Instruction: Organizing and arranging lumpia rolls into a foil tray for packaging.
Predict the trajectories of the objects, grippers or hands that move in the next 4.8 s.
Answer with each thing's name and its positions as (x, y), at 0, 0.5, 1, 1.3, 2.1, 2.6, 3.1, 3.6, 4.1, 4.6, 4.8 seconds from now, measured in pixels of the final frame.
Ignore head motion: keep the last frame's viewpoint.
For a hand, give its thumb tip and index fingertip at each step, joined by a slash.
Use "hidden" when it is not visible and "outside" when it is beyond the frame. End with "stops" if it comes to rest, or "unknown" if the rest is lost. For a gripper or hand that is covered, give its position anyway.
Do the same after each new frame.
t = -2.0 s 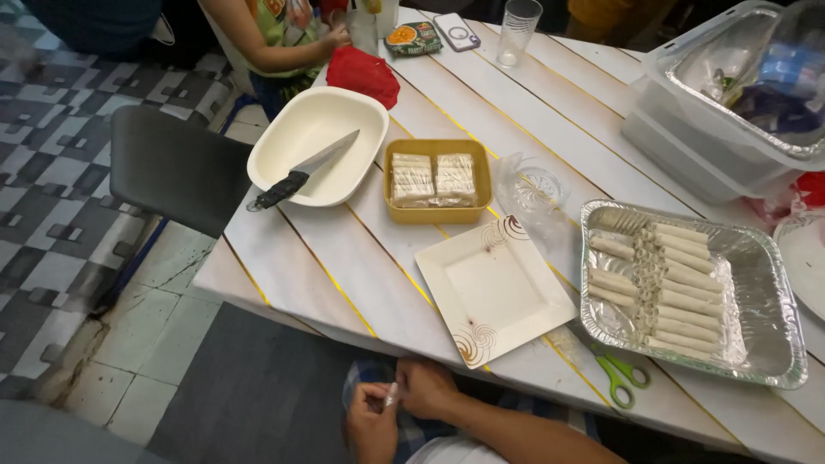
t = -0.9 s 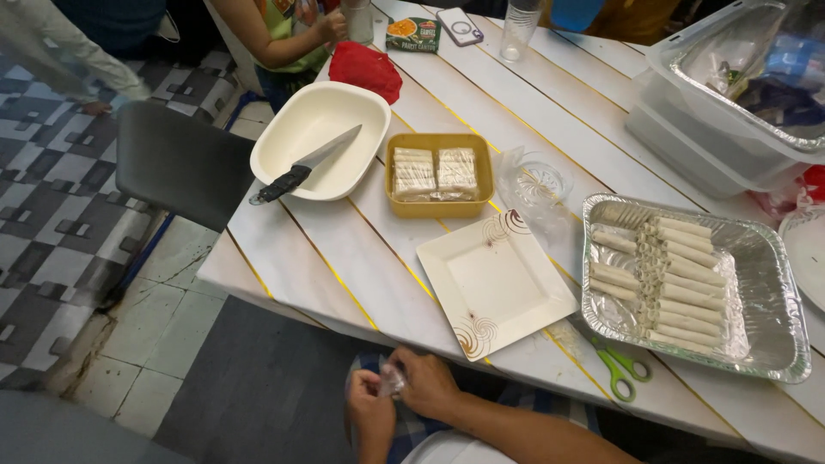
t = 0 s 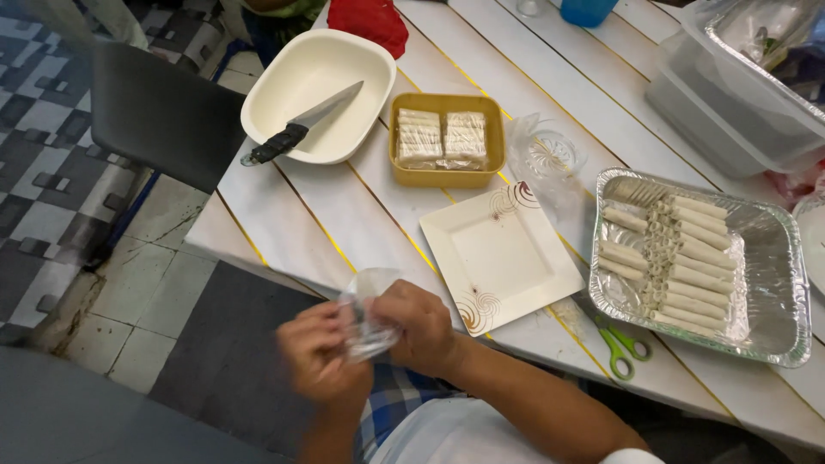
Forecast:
small clear plastic bag: (369, 316) (350, 294) (381, 294) (386, 297) (390, 298) (380, 291) (381, 303) (375, 303) (378, 306) (385, 312) (386, 309)
left hand: (352, 314)/(342, 337) (344, 290)/(339, 293) (363, 306)/(362, 311) (375, 313)/(376, 332) (382, 298)/(376, 315) (368, 295)/(360, 304) (367, 289)/(357, 313) (361, 296)/(357, 325) (367, 301)/(365, 330) (367, 306)/(368, 334) (372, 308)/(374, 336)
right hand: (378, 320)/(373, 309) (360, 286)/(344, 276) (394, 288)/(398, 292) (392, 287)/(404, 291) (395, 289)/(413, 295) (399, 284)/(397, 274) (387, 295)/(412, 310) (383, 296)/(391, 300) (380, 296)/(388, 290) (407, 304)/(396, 299) (385, 303)/(388, 303)

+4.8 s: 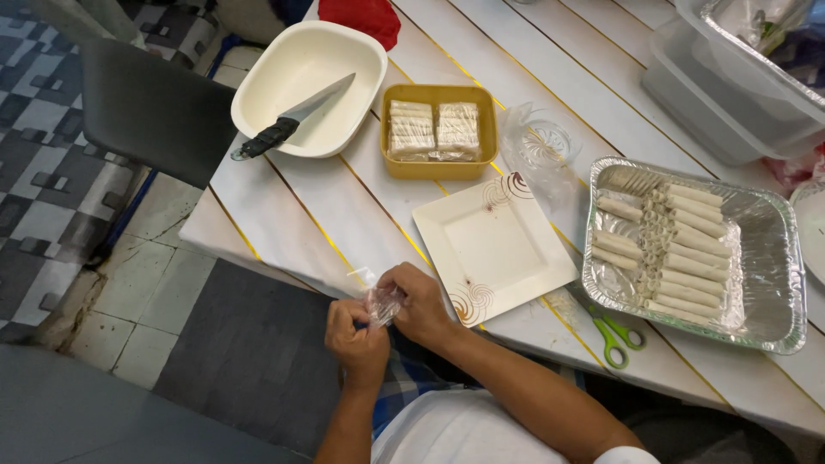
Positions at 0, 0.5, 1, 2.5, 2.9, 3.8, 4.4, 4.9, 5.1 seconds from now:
left hand: (366, 298)/(368, 325) (376, 292)/(363, 293) (364, 296)/(358, 312) (360, 287)/(358, 306) (381, 282)/(372, 287) (375, 295)/(376, 278) (364, 299)/(353, 266) (361, 272)/(346, 259) (367, 280)/(354, 266)
right hand: (379, 293)/(382, 293) (378, 290)/(387, 288) (384, 286)/(400, 289) (391, 274)/(408, 293) (384, 288)/(407, 304) (398, 277)/(419, 299) (394, 283)/(421, 301) stops

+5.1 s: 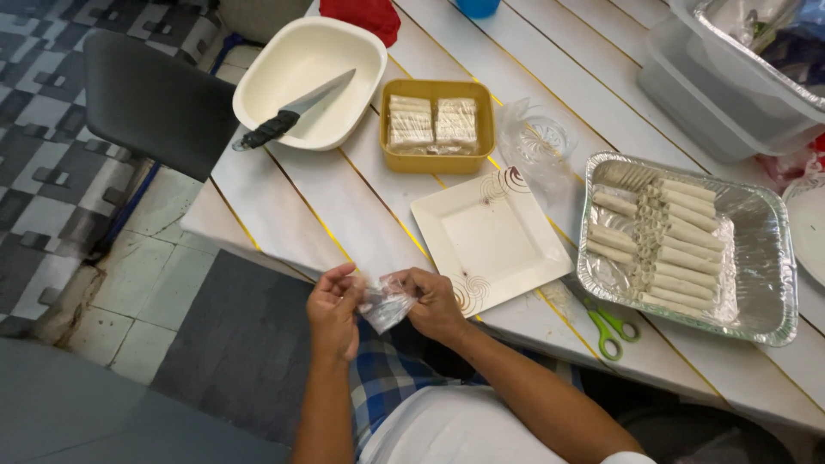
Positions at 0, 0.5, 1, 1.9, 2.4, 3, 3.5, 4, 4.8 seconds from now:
small clear plastic bag: (387, 303) (386, 307) (385, 305) (383, 292) (384, 300) (384, 296) (383, 300) (379, 285) (381, 261)
left hand: (362, 280)/(349, 266) (364, 278)/(359, 268) (364, 274)/(356, 275) (384, 313)/(375, 286) (366, 295)/(365, 307) (355, 299)/(366, 318) (365, 296)/(361, 302) (356, 286)/(360, 295) (371, 270)/(369, 274)
right hand: (384, 285)/(413, 299) (389, 290)/(415, 299) (413, 302)/(382, 284) (404, 298)/(385, 274) (391, 298)/(389, 284) (395, 280)/(401, 281) (396, 301)/(395, 272) (392, 289)/(400, 270) (396, 266)/(397, 249)

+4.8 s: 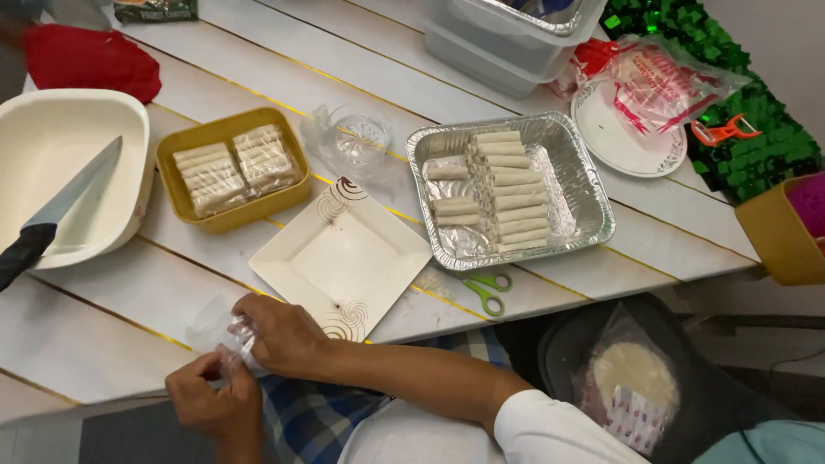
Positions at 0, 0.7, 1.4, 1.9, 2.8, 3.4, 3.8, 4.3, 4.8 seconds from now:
small clear plastic bag: (226, 335) (242, 336) (228, 306) (232, 302) stops
left hand: (219, 351)/(217, 356) (217, 351)/(215, 340) (212, 323)/(212, 311) (220, 320)/(216, 310) (225, 319)/(220, 311) stops
right hand: (245, 332)/(238, 315) (271, 366)/(246, 308) (466, 213)/(460, 211) (470, 211)/(461, 212) (468, 234)/(467, 231) (481, 204)/(468, 190) (513, 163)/(487, 154) (470, 189)/(470, 198) (472, 193)/(475, 199)

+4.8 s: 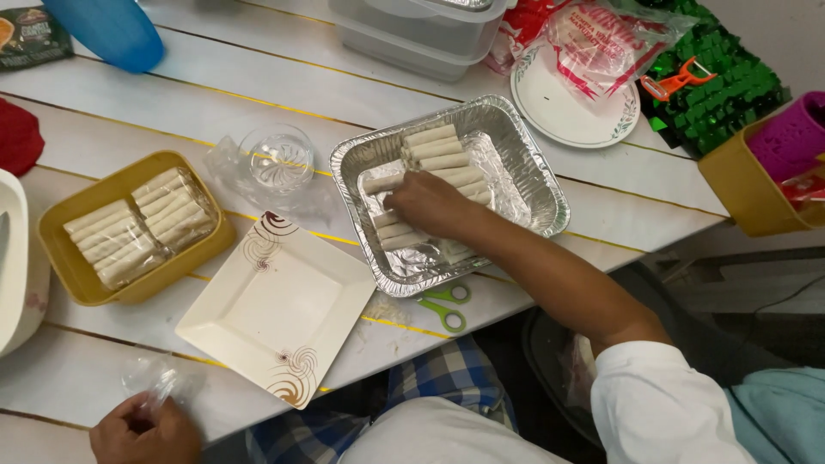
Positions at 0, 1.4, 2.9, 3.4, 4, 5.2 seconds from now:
small clear plastic bag: (160, 379) (158, 378) (144, 393) (147, 387) (158, 386) (158, 382)
left hand: (157, 409)/(146, 397) (152, 410)/(143, 399) (137, 413)/(137, 410) (140, 406)/(140, 404) (147, 411)/(143, 406) (155, 415)/(142, 404)
right hand: (406, 209)/(410, 217) (396, 196)/(391, 204) (399, 207)/(395, 219) (387, 188)/(363, 180) (412, 163)/(394, 154) (419, 180)/(400, 173)

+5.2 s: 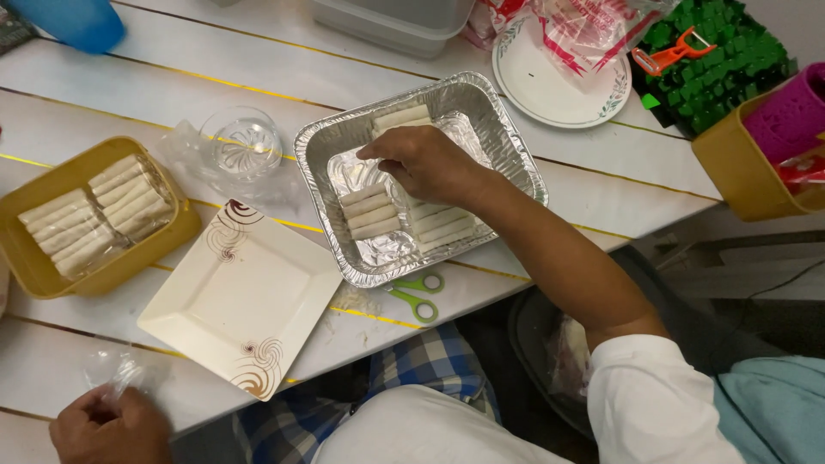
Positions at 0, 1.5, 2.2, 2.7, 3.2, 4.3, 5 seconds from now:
green-handled scissors: (407, 293) (407, 293) (407, 293) (407, 293) (408, 302) (414, 326) (395, 372)
left hand: (120, 404)/(106, 392) (114, 400)/(113, 394) (130, 383)/(101, 391) (129, 396)/(101, 393) (124, 400)/(107, 396) (114, 402)/(95, 399) (128, 399)/(109, 398)
right hand: (383, 164)/(361, 157) (375, 172)/(357, 164) (332, 281)/(317, 271) (424, 327)/(414, 302) (419, 332)/(412, 315) (449, 354)/(444, 345) (435, 405)/(427, 405)

